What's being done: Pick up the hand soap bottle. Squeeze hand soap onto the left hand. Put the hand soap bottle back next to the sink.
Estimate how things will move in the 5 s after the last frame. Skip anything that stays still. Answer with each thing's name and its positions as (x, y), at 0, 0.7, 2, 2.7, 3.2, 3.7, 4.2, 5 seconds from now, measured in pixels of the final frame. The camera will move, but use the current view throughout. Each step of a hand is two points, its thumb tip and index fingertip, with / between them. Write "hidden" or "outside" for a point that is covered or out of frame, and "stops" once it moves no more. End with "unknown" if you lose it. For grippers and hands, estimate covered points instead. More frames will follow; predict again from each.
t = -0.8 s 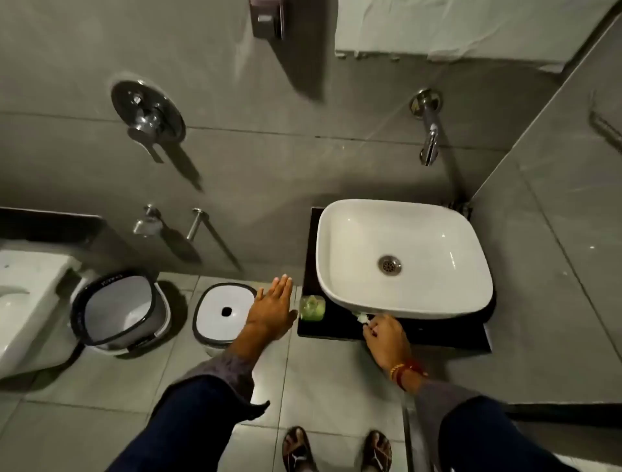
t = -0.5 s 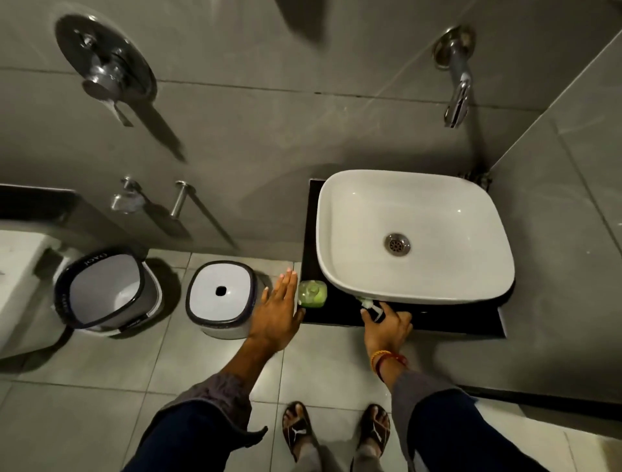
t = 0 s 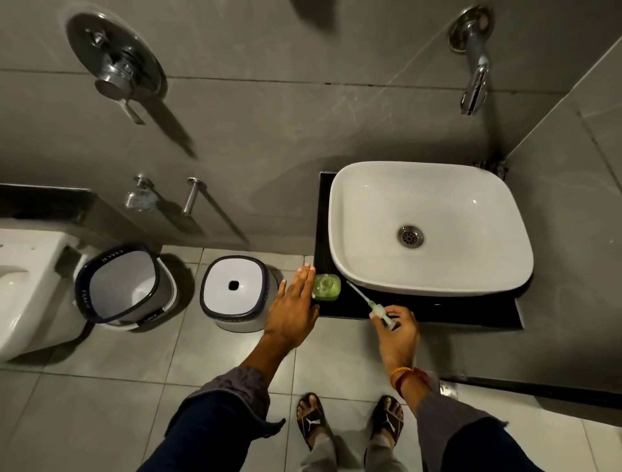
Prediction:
white soap pump with tube: (378, 310) (361, 278) (326, 280) (327, 278) (327, 277) (326, 279) (325, 280) (324, 266)
left hand: (319, 303)/(310, 267) (325, 306)/(312, 269) (327, 305)/(312, 271) (332, 307)/(312, 272) (333, 305)/(311, 272) (330, 301)/(308, 272) (329, 305)/(310, 273) (318, 290)/(309, 265)
right hand: (373, 318)/(385, 314) (355, 285)/(366, 269) (316, 282)/(330, 272) (316, 282)/(330, 274) (316, 281)/(329, 278) (326, 300)/(340, 275) (332, 300)/(339, 290) (323, 302)/(327, 277)

